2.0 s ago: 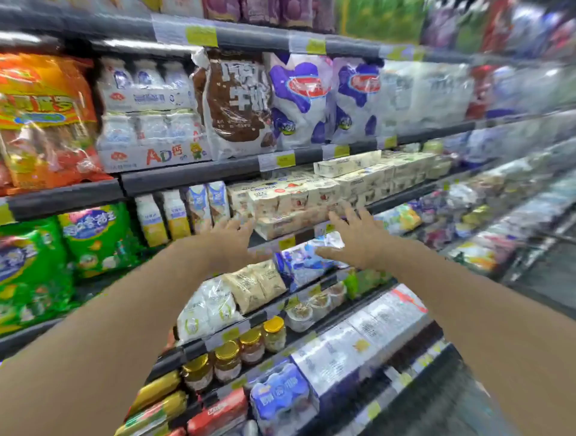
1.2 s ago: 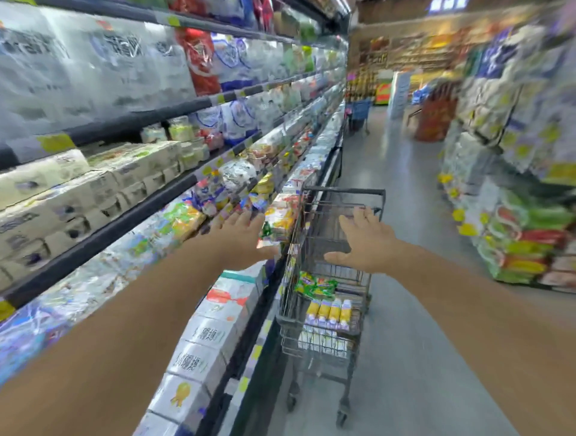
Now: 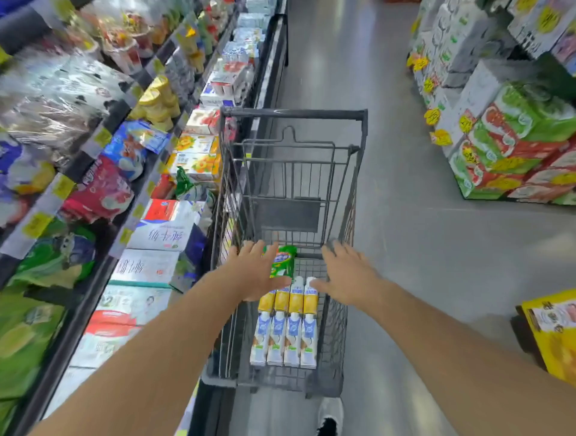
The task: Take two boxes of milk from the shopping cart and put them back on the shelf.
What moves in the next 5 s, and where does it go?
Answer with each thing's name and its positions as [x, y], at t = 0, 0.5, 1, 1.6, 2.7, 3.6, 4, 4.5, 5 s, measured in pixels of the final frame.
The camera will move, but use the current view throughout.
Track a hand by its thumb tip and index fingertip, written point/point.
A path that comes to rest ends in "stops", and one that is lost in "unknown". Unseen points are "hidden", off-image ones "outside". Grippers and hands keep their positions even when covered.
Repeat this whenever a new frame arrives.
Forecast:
blue and white milk carton: [261, 339] [261, 339] [264, 341] [261, 333] outside hidden hidden hidden hidden
blue and white milk carton: [309, 342] [309, 342] [310, 344] [304, 333] outside hidden hidden hidden hidden
left hand: [290, 277]/[276, 239] [277, 314]/[263, 300] [271, 332]/[256, 329] [271, 327]/[259, 326] outside unknown
right hand: [310, 279]/[326, 245] [293, 310]/[304, 308] [300, 341]/[307, 340] [295, 331]/[306, 328] outside unknown

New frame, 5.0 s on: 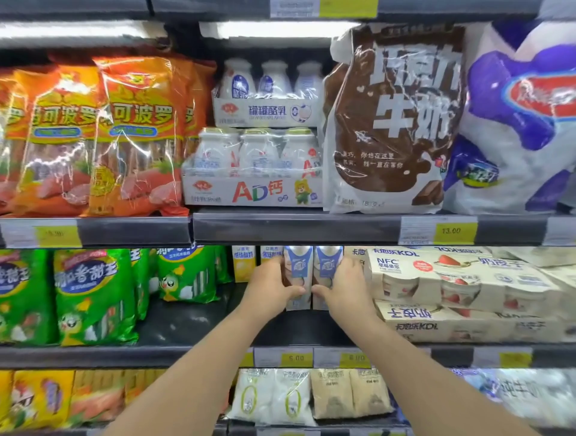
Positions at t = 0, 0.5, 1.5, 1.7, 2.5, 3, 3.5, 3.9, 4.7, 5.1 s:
left hand: [307, 291]/[297, 268] [300, 284]/[291, 264] [517, 397]/[500, 354] outside unknown
right hand: [313, 288]/[333, 265] [318, 283]/[341, 262] outside outside unknown

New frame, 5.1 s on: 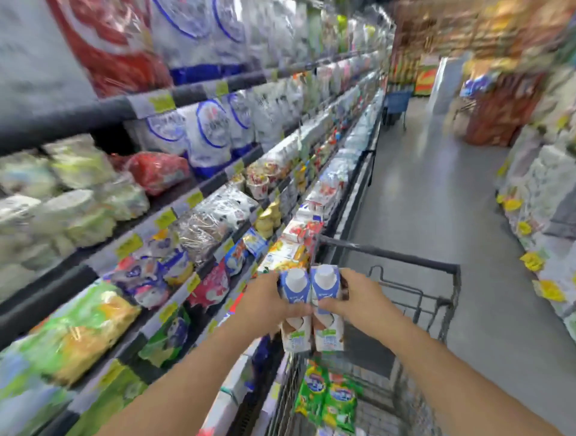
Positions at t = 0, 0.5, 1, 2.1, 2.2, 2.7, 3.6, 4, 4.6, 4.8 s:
blue and white milk carton: [296, 309] outside hidden hidden hidden hidden hidden hidden hidden hidden
blue and white milk carton: [328, 307] [90, 399] hidden hidden hidden hidden hidden hidden hidden hidden
left hand: [311, 310]/[300, 289] outside unknown
right hand: [314, 303]/[318, 277] [44, 428]/[54, 370] unknown

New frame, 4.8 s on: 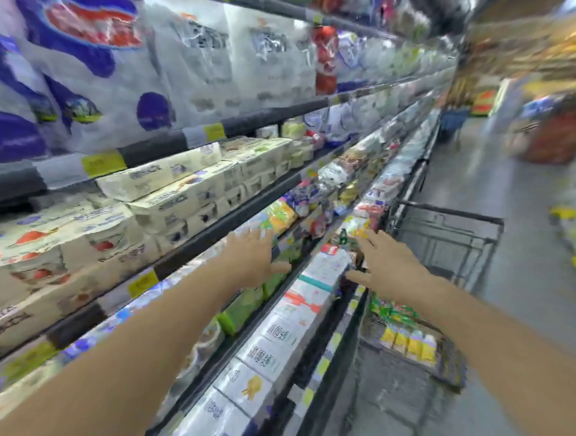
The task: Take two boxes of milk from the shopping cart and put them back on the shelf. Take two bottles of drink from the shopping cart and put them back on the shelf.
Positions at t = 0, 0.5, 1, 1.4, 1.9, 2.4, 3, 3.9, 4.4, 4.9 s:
yellow and white drink bottle: [389, 335] [389, 335] [389, 335] [389, 335] [389, 335] [395, 338] [403, 317] [366, 201] [217, 253] hidden
yellow and white drink bottle: [428, 351] [428, 351] [428, 351] [428, 351] [428, 351] [433, 354] [434, 320] [395, 197] [264, 225] outside
left hand: [297, 263]/[277, 226] [452, 244]/[436, 215] [451, 257]/[439, 242] [419, 294]/[406, 293] [399, 333]/[388, 333] [400, 338]/[387, 339] [411, 318]/[402, 323] [374, 209]/[364, 204] [227, 268]/[202, 264] unknown
right hand: [351, 268]/[365, 229] [495, 254]/[511, 230] [481, 265]/[491, 260] [446, 295]/[453, 301] [427, 343]/[435, 351] [424, 347]/[438, 357] [426, 319]/[436, 324] [391, 199]/[394, 194] [254, 244]/[252, 227] outside

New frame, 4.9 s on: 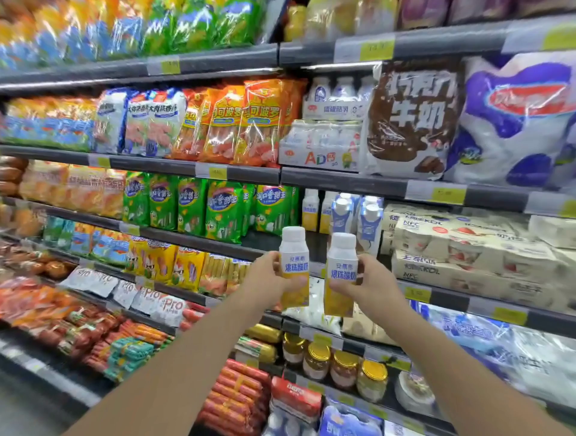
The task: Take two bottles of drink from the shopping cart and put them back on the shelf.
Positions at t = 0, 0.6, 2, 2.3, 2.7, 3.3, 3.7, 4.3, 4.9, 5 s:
yellow and white drink bottle: [294, 267] [284, 221] [300, 218] [302, 217] [301, 216] [301, 215] [301, 215] hidden hidden hidden
yellow and white drink bottle: [341, 275] [304, 228] [315, 219] [319, 219] [320, 219] [321, 219] [321, 219] hidden hidden hidden
left hand: [306, 280]/[297, 263] [290, 234]/[283, 222] [312, 230]/[299, 218] [313, 229]/[300, 217] [313, 229]/[299, 217] [306, 235]/[295, 226] [331, 267]/[332, 250] outside unknown
right hand: [327, 282]/[342, 270] [297, 235]/[306, 221] [293, 240]/[318, 230] [293, 237]/[322, 230] [290, 237]/[319, 232] [292, 241]/[304, 236] [356, 279]/[372, 280] outside unknown

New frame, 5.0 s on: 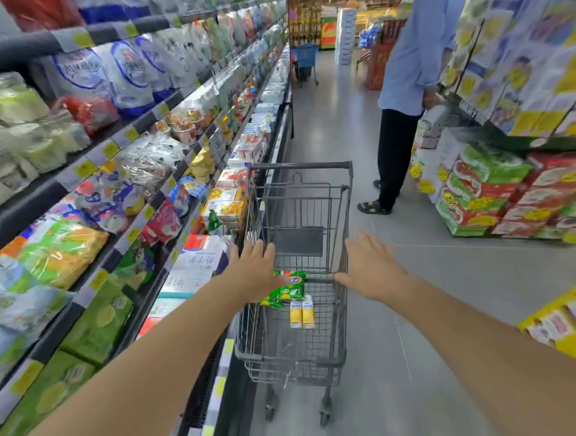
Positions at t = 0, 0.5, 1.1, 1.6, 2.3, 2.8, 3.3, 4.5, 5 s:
yellow and white drink bottle: [296, 313] [296, 313] [296, 313] [298, 315] [287, 287] [230, 192] [110, 224] hidden hidden
yellow and white drink bottle: [308, 312] [308, 312] [308, 312] [309, 312] [310, 280] [256, 173] [162, 187] hidden hidden
left hand: [289, 274]/[270, 239] [300, 273]/[286, 266] [297, 303]/[286, 304] [299, 307]/[290, 314] [290, 285]/[289, 290] [236, 196]/[232, 196] [116, 235]/[102, 233] unknown
right hand: [334, 271]/[348, 238] [322, 267]/[330, 259] [307, 295]/[312, 296] [304, 310]/[313, 312] [303, 283]/[309, 283] [250, 184]/[253, 174] [151, 208]/[146, 190] unknown

